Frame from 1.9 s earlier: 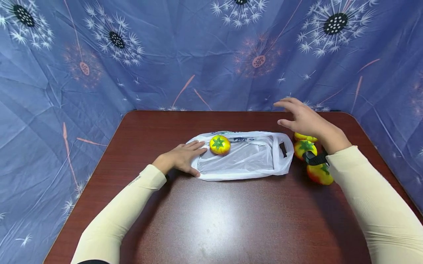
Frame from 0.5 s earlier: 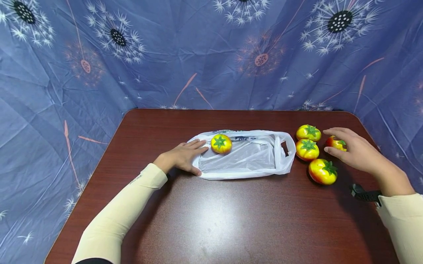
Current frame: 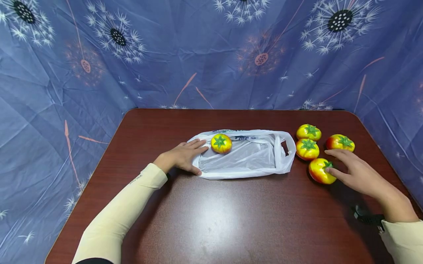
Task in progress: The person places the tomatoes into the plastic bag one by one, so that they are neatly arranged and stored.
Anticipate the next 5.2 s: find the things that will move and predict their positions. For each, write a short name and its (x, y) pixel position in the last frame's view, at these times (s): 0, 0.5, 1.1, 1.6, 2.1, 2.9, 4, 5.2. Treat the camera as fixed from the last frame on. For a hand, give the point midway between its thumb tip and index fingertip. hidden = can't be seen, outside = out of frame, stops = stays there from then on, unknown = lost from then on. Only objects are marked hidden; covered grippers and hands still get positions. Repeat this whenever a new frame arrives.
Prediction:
yellow-red tomato: (322, 171) (322, 171) (323, 171) (321, 171) (321, 172) (318, 171) (291, 155) (252, 143)
right hand: (330, 162) (326, 168) (324, 169) (324, 170) (323, 170) (319, 172) (291, 160) (252, 147)

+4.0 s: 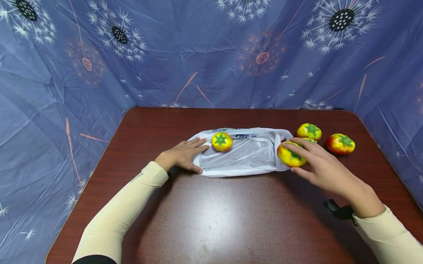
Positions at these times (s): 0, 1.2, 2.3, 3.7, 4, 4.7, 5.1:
yellow-red tomato: (292, 154) (253, 141) (245, 144) stops
right hand: (292, 158) (253, 146) (245, 149) (245, 147) stops

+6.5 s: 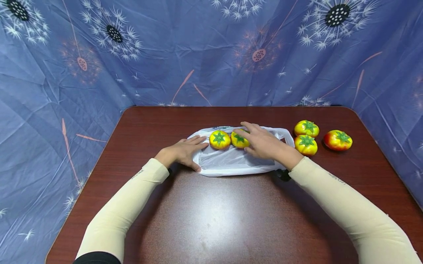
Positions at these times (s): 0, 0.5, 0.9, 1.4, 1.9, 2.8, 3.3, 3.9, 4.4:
right hand: (243, 140) (262, 124) (278, 120) (303, 117) (327, 127) (340, 135) stops

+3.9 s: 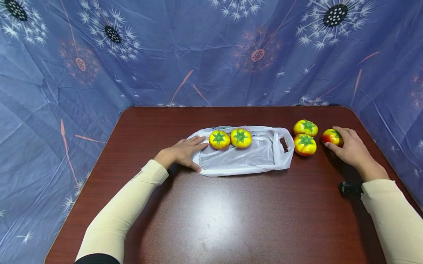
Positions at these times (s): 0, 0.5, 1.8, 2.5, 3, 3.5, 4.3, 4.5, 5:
yellow-red tomato: (332, 138) (332, 137) (333, 133) (326, 120) (312, 118) (297, 122) (272, 128) (274, 127) (266, 124)
right hand: (335, 134) (337, 133) (336, 132) (328, 120) (312, 122) (296, 127) (273, 135) (274, 133) (266, 131)

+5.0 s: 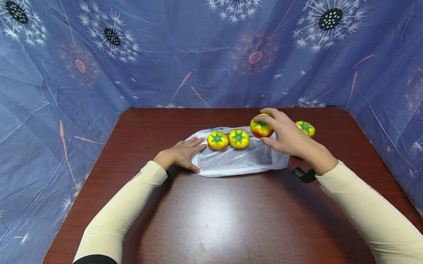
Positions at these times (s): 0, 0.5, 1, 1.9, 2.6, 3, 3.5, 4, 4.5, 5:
yellow-red tomato: (262, 125) (260, 137) (260, 142) (259, 143) (259, 138) (259, 137) (259, 135) (259, 138) stops
right hand: (263, 132) (260, 141) (262, 148) (261, 146) (261, 141) (261, 140) (262, 138) (264, 141) (263, 144) (263, 145)

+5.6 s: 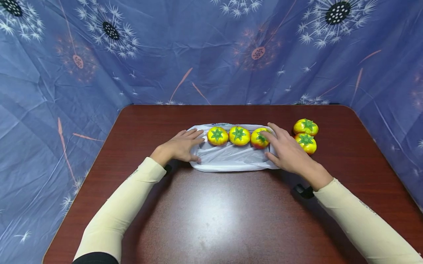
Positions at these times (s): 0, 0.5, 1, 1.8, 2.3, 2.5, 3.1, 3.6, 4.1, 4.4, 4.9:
yellow-red tomato: (305, 144) (305, 144) (305, 144) (303, 143) (304, 144) (304, 144) (304, 144) (306, 142) (311, 136) (309, 133) (300, 128)
right hand: (268, 143) (286, 130) (310, 126) (304, 143) (303, 144) (304, 144) (305, 144) (307, 142) (312, 136) (310, 134) (300, 130)

